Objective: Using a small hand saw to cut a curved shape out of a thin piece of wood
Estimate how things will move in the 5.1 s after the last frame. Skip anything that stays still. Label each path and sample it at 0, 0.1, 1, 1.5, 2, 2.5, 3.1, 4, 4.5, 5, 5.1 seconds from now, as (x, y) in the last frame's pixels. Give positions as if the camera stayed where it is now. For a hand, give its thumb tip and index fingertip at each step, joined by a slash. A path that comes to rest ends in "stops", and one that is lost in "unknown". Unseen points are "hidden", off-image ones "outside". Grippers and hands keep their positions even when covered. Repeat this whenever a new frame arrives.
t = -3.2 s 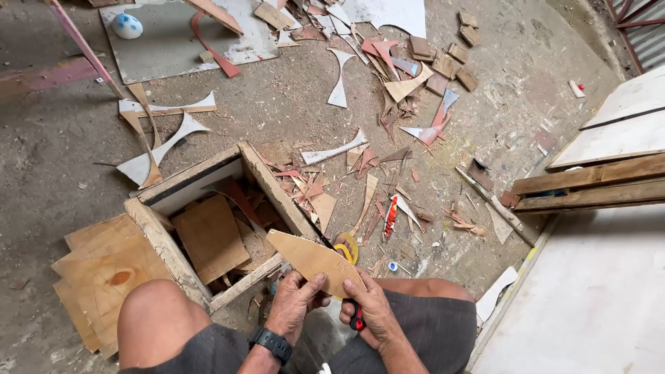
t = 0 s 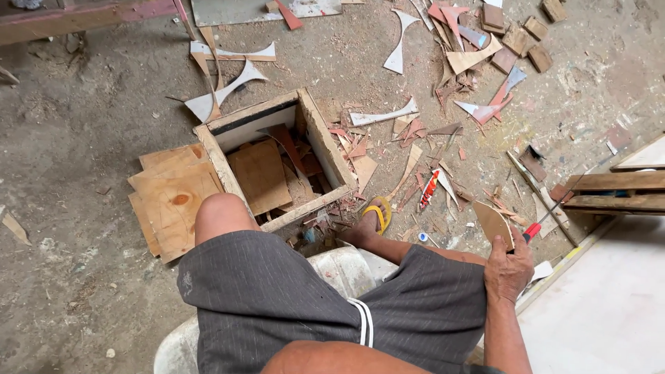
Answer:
teardrop-shaped plywood cutout: (494, 225) (493, 225) (376, 244) (333, 184) (326, 173) (320, 178) stops
small hand saw with red and black handle: (538, 223) (539, 224) (394, 211) (399, 185) (376, 176) (367, 177) (366, 180) (356, 169) (359, 174) (370, 185) (367, 184)
right hand: (497, 238)/(510, 228) (500, 237)/(511, 229) (389, 244)/(381, 241) (402, 215)/(409, 193) (379, 198)/(385, 178) (373, 197)/(375, 177) (372, 199)/(372, 179) (363, 187)/(361, 169) (368, 192)/(364, 177) (377, 204)/(374, 186) (374, 202)/(371, 184)

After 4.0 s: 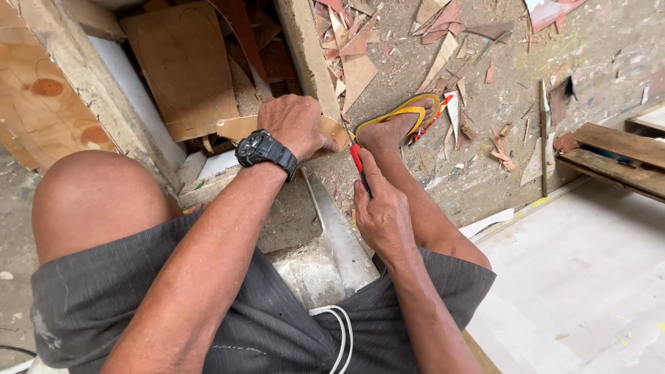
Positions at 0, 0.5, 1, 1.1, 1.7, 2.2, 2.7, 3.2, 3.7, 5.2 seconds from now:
small hand saw with red and black handle: (352, 145) (356, 154) (370, 187) (366, 183) (368, 184) (350, 140) (349, 138) (369, 188) (357, 156) (368, 178)
right hand: (358, 182)/(361, 146) (363, 193)/(363, 159) (375, 229)/(377, 192) (370, 221)/(373, 183) (374, 229)/(380, 192) (357, 178)/(357, 142) (353, 175)/(354, 139) (374, 231)/(379, 195) (360, 195)/(362, 159) (374, 214)/(376, 177)

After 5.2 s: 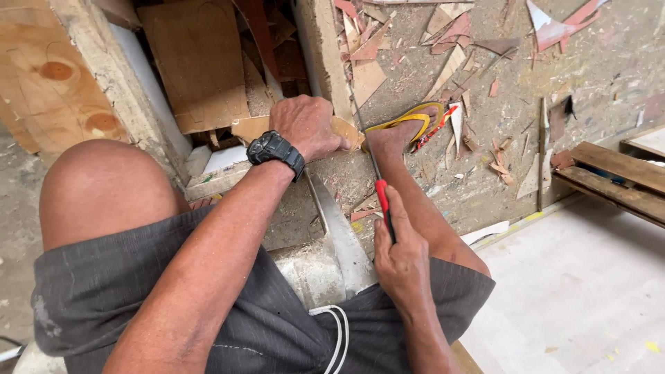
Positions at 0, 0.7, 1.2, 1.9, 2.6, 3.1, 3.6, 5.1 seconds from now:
small hand saw with red and black handle: (379, 180) (378, 183) (369, 163) (378, 182) (383, 194) (364, 143) (363, 131) (374, 186)
right hand: (384, 215)/(388, 179) (379, 223)/(384, 186) (370, 201)/(375, 165) (379, 220)/(384, 184) (386, 237)/(390, 198) (364, 185)/(368, 148) (360, 169)/(366, 133) (372, 229)/(387, 192)

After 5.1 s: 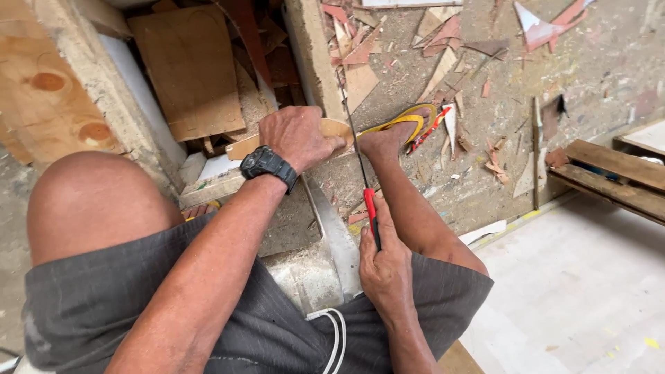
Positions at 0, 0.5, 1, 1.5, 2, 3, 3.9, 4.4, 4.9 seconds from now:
teardrop-shaped plywood cutout: (289, 139) (291, 140) (291, 140) (291, 141) (290, 142) (293, 143) (297, 146) (299, 147) (302, 146)
small hand saw with red and black handle: (368, 188) (358, 149) (357, 146) (370, 166) (363, 181) (358, 146) (360, 158) (359, 144) (361, 145)
right hand: (366, 231)/(381, 194) (358, 186)/(366, 151) (354, 183)/(364, 147) (368, 209)/(378, 173) (362, 217)/(371, 181) (354, 184)/(365, 150) (356, 197)/(368, 160) (353, 179)/(363, 141) (354, 178)/(365, 145)

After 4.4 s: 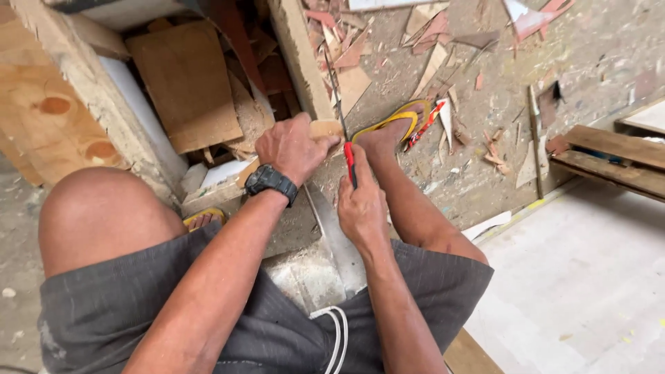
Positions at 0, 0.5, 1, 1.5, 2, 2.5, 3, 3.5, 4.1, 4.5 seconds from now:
teardrop-shaped plywood cutout: (290, 150) (295, 148) (293, 151) (294, 148) (296, 150) (307, 126) (352, 129) (339, 182) (386, 200) (359, 155)
small hand saw with red and black handle: (347, 142) (349, 143) (350, 157) (347, 147) (347, 152) (343, 154) (424, 140) (415, 235) (477, 294) outside
left hand: (333, 139)/(310, 139) (338, 135)/(310, 135) (334, 138)/(309, 140) (338, 137)/(310, 138) (334, 138)/(308, 141) (323, 111)/(300, 124) (362, 170)/(380, 112) (375, 339)/(398, 280) (406, 360)/(407, 298) outside
right hand: (344, 176)/(351, 139) (345, 176)/(354, 143) (352, 188)/(362, 155) (340, 176)/(353, 143) (341, 185)/(352, 152) (334, 186)/(349, 154) (417, 184)/(428, 147) (391, 293)/(430, 247) (437, 330)/(457, 313) outside

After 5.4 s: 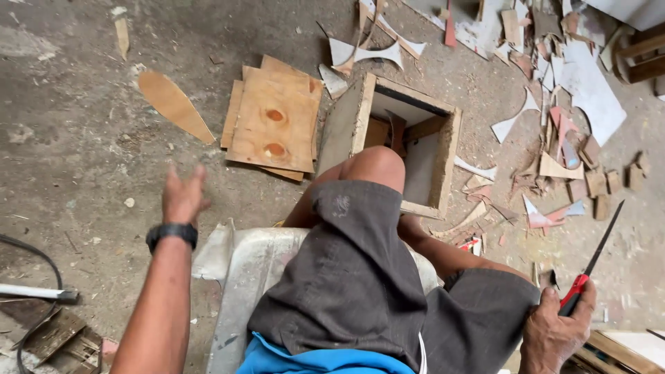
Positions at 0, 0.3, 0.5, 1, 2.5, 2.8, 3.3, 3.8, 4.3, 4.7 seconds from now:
small hand saw with red and black handle: (585, 275) (596, 274) (613, 257) (630, 235) (567, 239) (569, 239) (574, 243) (577, 261) (587, 283) (584, 279)
rectangular plywood sheet with traced outlines: (376, 135) (376, 135) (376, 135) (376, 135) (376, 135) (380, 139) (426, 126) (433, 99) (460, 192) (478, 197)
left hand: (200, 167)/(172, 163) (258, 212)/(251, 212) (284, 242)/(271, 226) (241, 242)/(243, 241) (368, 163)/(363, 171) (369, 158)/(356, 171) (415, 133)/(411, 135) (424, 122)/(405, 118) (434, 208)/(420, 216) (446, 229)/(430, 238)
right hand: (554, 289)/(590, 280) (564, 291)/(596, 279) (571, 274)/(613, 261) (578, 255)/(633, 241) (546, 258)/(571, 250) (547, 258)/(573, 249) (549, 262)/(575, 252) (550, 280)/(578, 270) (553, 297)/(587, 290) (556, 293)/(588, 286)

